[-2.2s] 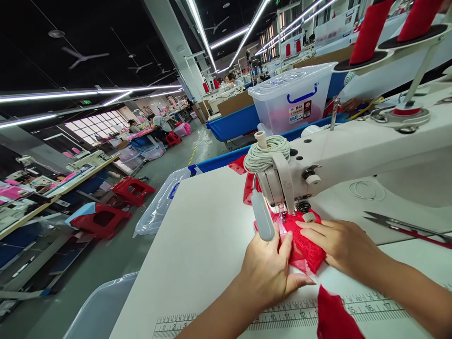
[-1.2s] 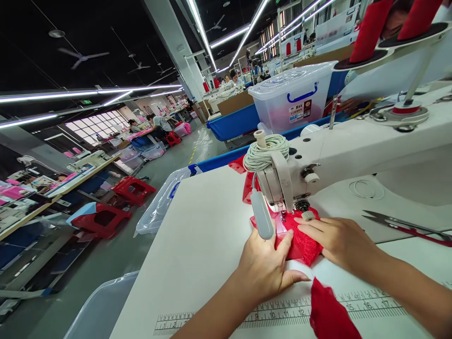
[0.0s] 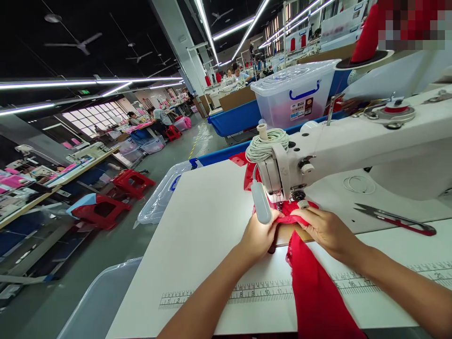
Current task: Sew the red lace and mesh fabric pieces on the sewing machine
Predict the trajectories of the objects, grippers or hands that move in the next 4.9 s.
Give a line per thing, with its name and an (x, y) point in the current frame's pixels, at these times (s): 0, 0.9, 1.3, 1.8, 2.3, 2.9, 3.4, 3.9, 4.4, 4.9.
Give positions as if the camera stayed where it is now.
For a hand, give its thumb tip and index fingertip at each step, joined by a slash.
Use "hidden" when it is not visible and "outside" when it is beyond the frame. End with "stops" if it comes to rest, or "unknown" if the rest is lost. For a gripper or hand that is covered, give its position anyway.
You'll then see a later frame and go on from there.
right hand: (299, 219)/(292, 224) (300, 226)/(291, 223) (296, 226)/(294, 229) (321, 233)/(301, 234) (323, 235)/(306, 237) (320, 228)/(303, 229) (313, 221)/(299, 226) (310, 220)/(297, 225) (303, 220)/(294, 221) (288, 216)/(291, 227)

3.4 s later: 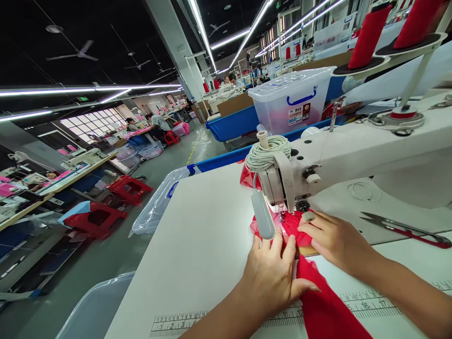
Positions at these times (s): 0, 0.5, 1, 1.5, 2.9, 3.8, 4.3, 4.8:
red lace and mesh fabric piece: (290, 228) (286, 226) (288, 224) (283, 220) (285, 220) (282, 219) (274, 215) (274, 215)
red lace and mesh fabric piece: (326, 309) (326, 309) (326, 309) (326, 309) (320, 299) (319, 295) (318, 291) (318, 290)
left hand: (326, 295)/(293, 236) (327, 292)/(292, 237) (276, 236)/(278, 249) (277, 232)/(288, 228) (323, 288)/(295, 240) (318, 274)/(288, 225) (325, 285)/(295, 232) (322, 278)/(291, 231)
right hand: (318, 232)/(304, 237) (315, 231)/(302, 236) (309, 231)/(299, 233) (292, 227)/(295, 239) (309, 234)/(307, 245) (301, 224)/(301, 233) (305, 236)/(291, 239) (308, 230)/(297, 239)

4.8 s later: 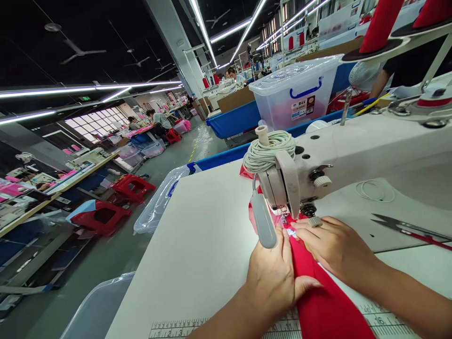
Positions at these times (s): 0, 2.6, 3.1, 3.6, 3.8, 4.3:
red lace and mesh fabric piece: (275, 218) (253, 205) stops
red lace and mesh fabric piece: (325, 303) (325, 313) (330, 323) (358, 308) (335, 306) (306, 320)
left hand: (331, 294)/(295, 236) outside/(296, 328) outside outside outside/(353, 332) (298, 300)/(295, 326)
right hand: (313, 235)/(302, 244) (320, 223)/(306, 215) unknown

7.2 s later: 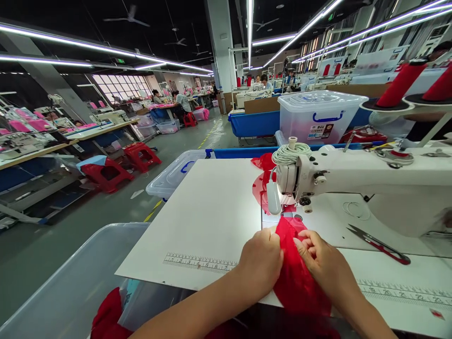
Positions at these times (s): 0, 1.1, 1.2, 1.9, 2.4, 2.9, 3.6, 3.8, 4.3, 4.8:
red lace and mesh fabric piece: (297, 268) (293, 260) (294, 260) (292, 253) (295, 256) (295, 257) (295, 256) (296, 255) (300, 252) (300, 251)
left hand: (276, 250)/(276, 251) (260, 223)/(264, 227) (268, 222)/(274, 229) (275, 226)/(284, 220) (274, 225)/(283, 222) (278, 220)/(286, 221) (280, 223)/(286, 219) (285, 232)/(284, 228) (301, 262)/(289, 230) (300, 259)/(288, 226)
right hand: (300, 239)/(298, 238) (295, 234)/(281, 225) (295, 234)/(281, 224) (295, 229)/(286, 221) (296, 228)/(286, 222) (299, 228)/(288, 227) (297, 225)/(288, 225) (299, 228)/(286, 221) (307, 232)/(291, 229) (306, 228)/(291, 228)

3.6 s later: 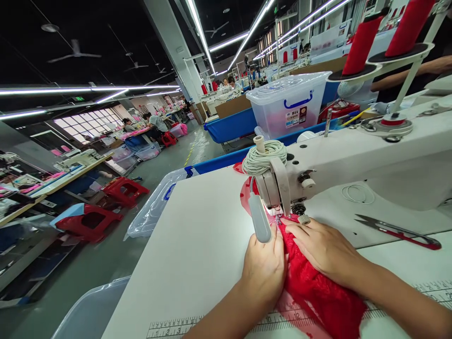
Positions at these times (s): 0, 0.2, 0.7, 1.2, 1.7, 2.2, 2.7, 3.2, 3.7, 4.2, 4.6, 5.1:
red lace and mesh fabric piece: (309, 284) (311, 282) (314, 279) (314, 278) (313, 272) (312, 274) (311, 271) (310, 268) (309, 263) (308, 261) (308, 263) (305, 257)
left hand: (280, 243)/(286, 235) (288, 253)/(287, 247) (319, 302)/(293, 248) (316, 298)/(290, 243) (308, 277)/(286, 234) (312, 287)/(292, 253) (322, 309)/(293, 247) (312, 292)/(289, 240) (307, 281)/(286, 248) (317, 293)/(292, 249) (321, 308)/(292, 247) (313, 287)/(288, 236)
right hand: (301, 238)/(291, 239) (304, 242)/(287, 237) (314, 245)/(295, 247) (312, 240)/(295, 245) (307, 232)/(293, 238) (310, 245)/(298, 253) (312, 243)/(299, 253) (309, 237)/(295, 244) (303, 236)/(290, 239) (303, 242)/(298, 250) (304, 240)/(301, 250) (301, 233)/(301, 243)

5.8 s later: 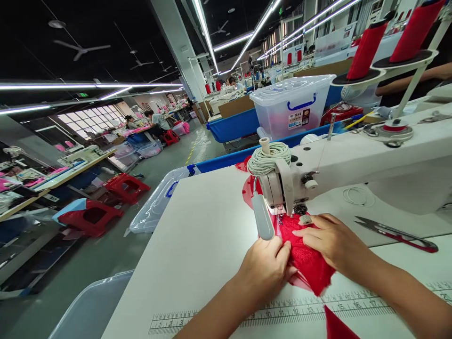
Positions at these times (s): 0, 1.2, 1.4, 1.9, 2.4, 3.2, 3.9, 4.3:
red lace and mesh fabric piece: (304, 254) (305, 254) (303, 252) (301, 248) (301, 248) (300, 247) (297, 243) (297, 241)
left hand: (300, 266)/(290, 249) (318, 299)/(294, 245) (317, 296)/(293, 243) (311, 283)/(291, 237) (301, 261)/(289, 246) (315, 289)/(289, 238) (310, 284)/(290, 238) (314, 282)/(290, 242)
right hand: (317, 236)/(302, 246) (309, 234)/(308, 247) (315, 232)/(310, 247) (313, 230)/(304, 241) (311, 237)/(295, 242) (309, 237)/(294, 240) (311, 235)/(290, 235) (316, 242)/(294, 247)

